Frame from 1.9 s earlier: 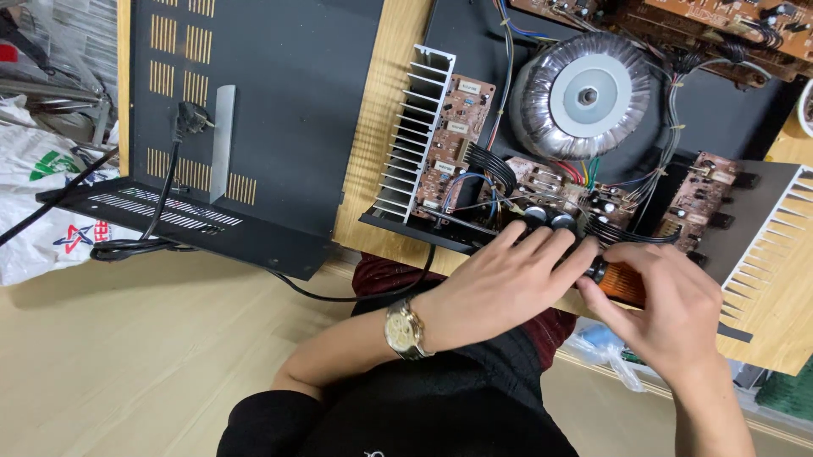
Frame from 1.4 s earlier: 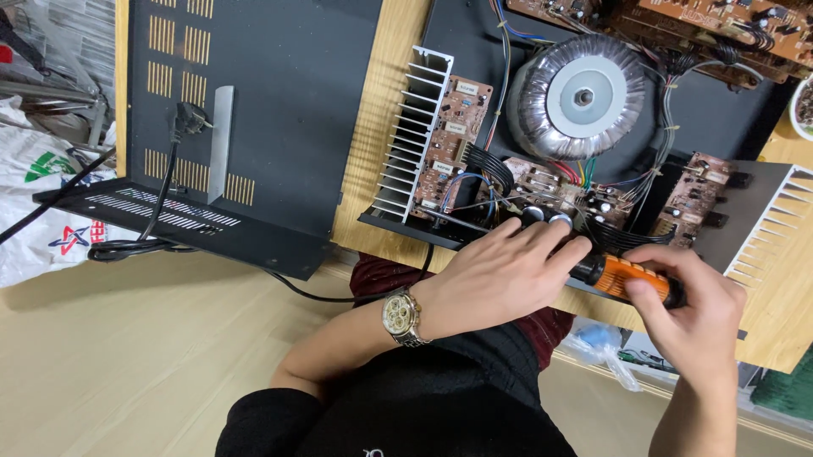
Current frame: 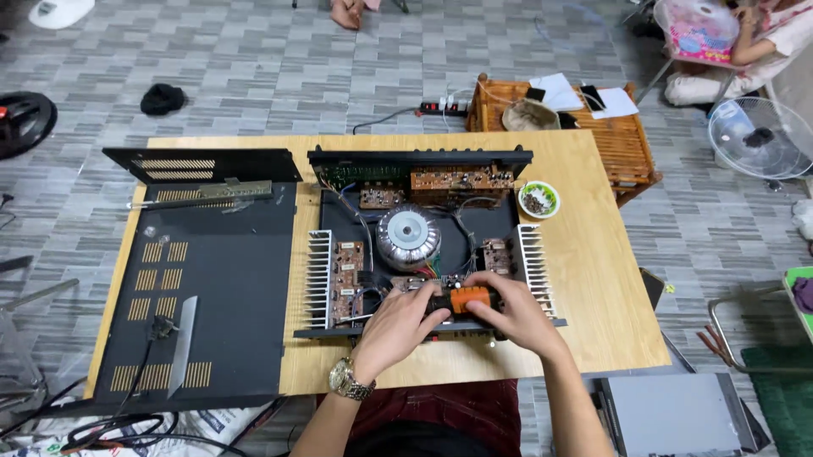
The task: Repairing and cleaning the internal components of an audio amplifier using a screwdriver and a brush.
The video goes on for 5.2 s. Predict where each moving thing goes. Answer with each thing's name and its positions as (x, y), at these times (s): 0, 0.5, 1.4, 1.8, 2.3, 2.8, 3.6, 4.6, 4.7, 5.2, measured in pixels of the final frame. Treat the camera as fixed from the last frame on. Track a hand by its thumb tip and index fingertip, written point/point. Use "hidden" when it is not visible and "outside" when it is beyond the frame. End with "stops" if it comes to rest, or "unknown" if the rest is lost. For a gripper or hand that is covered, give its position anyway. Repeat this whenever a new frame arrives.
left hand: (446, 314)/(443, 296) (442, 314)/(440, 296) (443, 311)/(433, 293) (442, 313)/(433, 296) (437, 314)/(426, 301) (436, 315)/(426, 304) (436, 314)/(429, 296) (439, 311)/(442, 291) stops
right hand: (468, 304)/(464, 283) (472, 291)/(470, 280) (478, 282)/(469, 285) (475, 288)/(469, 286) (482, 286)/(470, 284) (481, 285)/(469, 285) (472, 290)/(463, 285) (464, 298)/(460, 281) (463, 302)/(459, 286) (462, 307)/(458, 285)

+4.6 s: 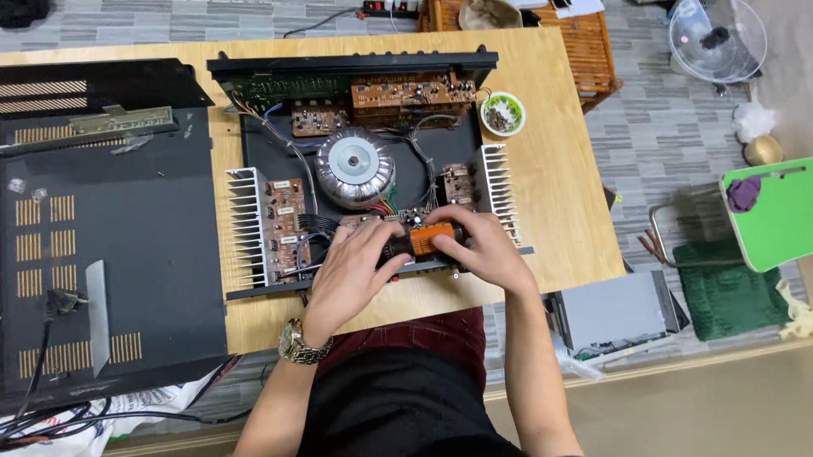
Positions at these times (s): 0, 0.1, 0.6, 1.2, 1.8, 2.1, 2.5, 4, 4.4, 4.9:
orange and black screwdriver: (414, 241) (415, 241) (414, 240) (417, 242) (418, 240) (419, 239) (417, 239) (425, 225) (420, 226) (414, 232)
right hand: (432, 240)/(426, 220) (431, 244)/(426, 225) (431, 250)/(424, 225) (435, 248)/(428, 218) (435, 242)/(429, 222) (437, 247)/(427, 223) (437, 249)/(428, 222) (453, 201)/(450, 198) (441, 219)/(439, 205) (434, 244)/(423, 211)

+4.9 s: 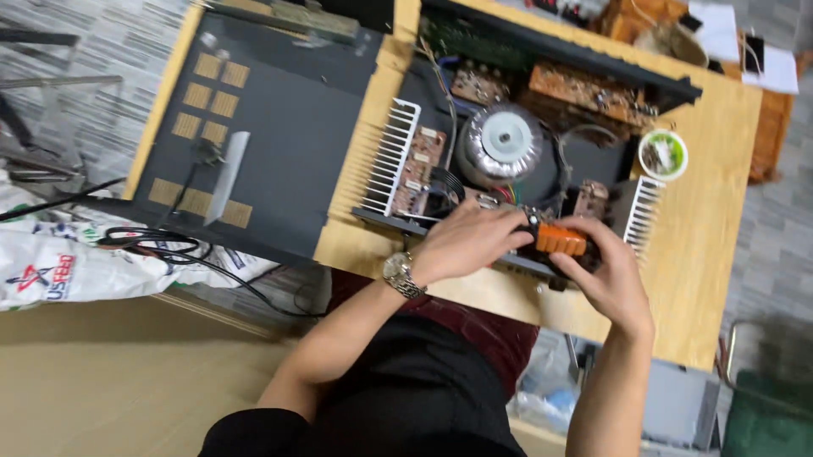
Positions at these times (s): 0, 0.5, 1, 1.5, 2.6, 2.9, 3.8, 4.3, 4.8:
orange and black screwdriver: (540, 236) (546, 238) (549, 238) (554, 238) stops
left hand: (528, 240)/(529, 228) (531, 245)/(534, 226) (534, 249)/(541, 229) (538, 252)/(547, 230) (549, 244)/(547, 232) stops
right hand: (552, 257)/(558, 221) (559, 253)/(564, 221) (569, 246)/(571, 219) (565, 250)/(568, 224) (567, 255)/(576, 220) (569, 254)/(574, 226) (568, 253)/(571, 223) stops

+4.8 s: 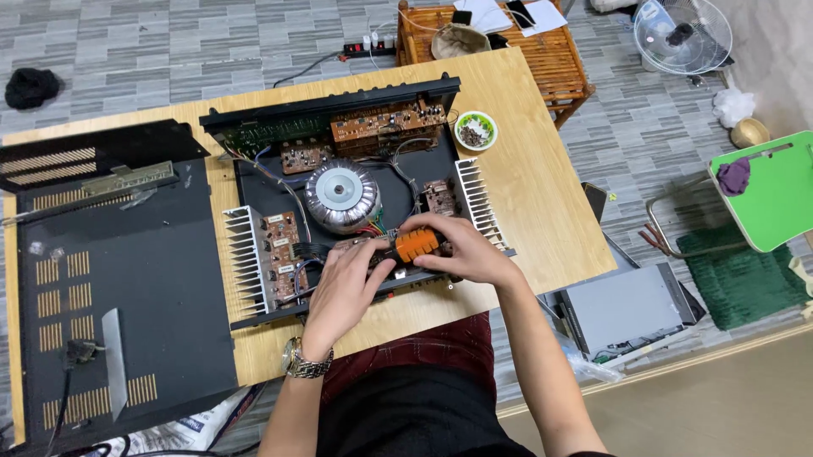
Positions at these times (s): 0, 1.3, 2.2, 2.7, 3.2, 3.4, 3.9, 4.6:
orange and black screwdriver: (399, 249) (396, 248) (398, 248) (397, 247) (402, 252) (403, 255) (405, 253) (416, 237)
left hand: (392, 263)/(390, 250) (390, 263)/(388, 248) (390, 262)/(389, 249) (391, 263)/(387, 246) (390, 267)/(381, 244) (385, 272)/(372, 242) (376, 267)/(364, 242) (262, 295)/(280, 287)
right hand: (412, 260)/(399, 228) (412, 257)/(398, 225) (413, 257)/(400, 230) (412, 253)/(403, 228) (424, 244)/(417, 229) (429, 256)/(428, 233) (439, 254)/(438, 236) (439, 232)/(435, 217)

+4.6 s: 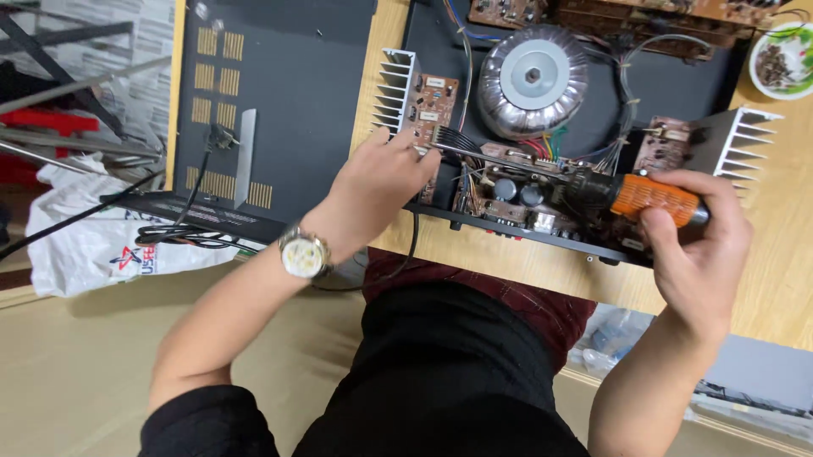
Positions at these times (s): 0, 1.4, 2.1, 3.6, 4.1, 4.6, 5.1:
orange and black screwdriver: (615, 193) (627, 194) (616, 188) (581, 191) (580, 181) stops
left hand: (396, 167)/(418, 170) (392, 85)/(385, 84) (279, 21)/(296, 9) (529, 271)/(545, 220) (537, 248)/(550, 220) stops
right hand: (655, 204)/(663, 181) (659, 209)/(664, 181) (654, 195)/(660, 174) (616, 192)/(614, 174) (615, 181)/(613, 163) stops

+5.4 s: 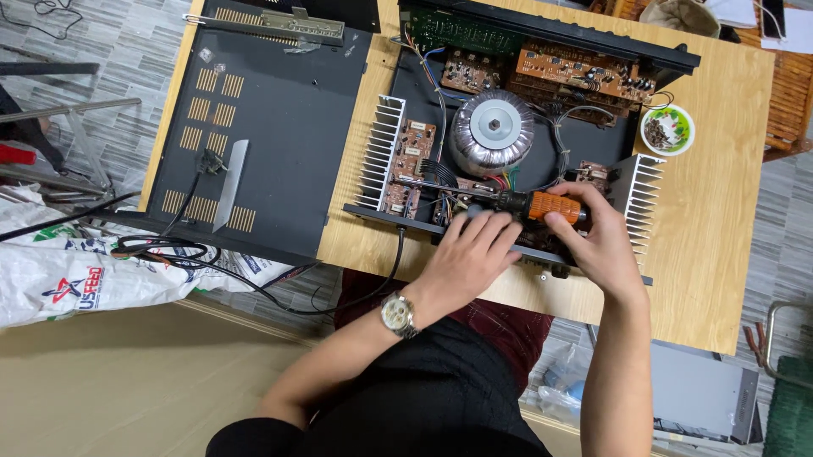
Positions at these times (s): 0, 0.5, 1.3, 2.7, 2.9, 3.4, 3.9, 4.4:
left hand: (518, 251)/(521, 224) (526, 216)/(541, 190) (529, 215)/(542, 183) (509, 210)/(534, 183) stops
right hand: (548, 213)/(553, 188) (542, 222)/(554, 189) (569, 206)/(568, 192) (565, 210)/(568, 193) (558, 214)/(564, 190) (553, 220)/(562, 191) (566, 209)/(572, 186) (554, 217)/(568, 187)

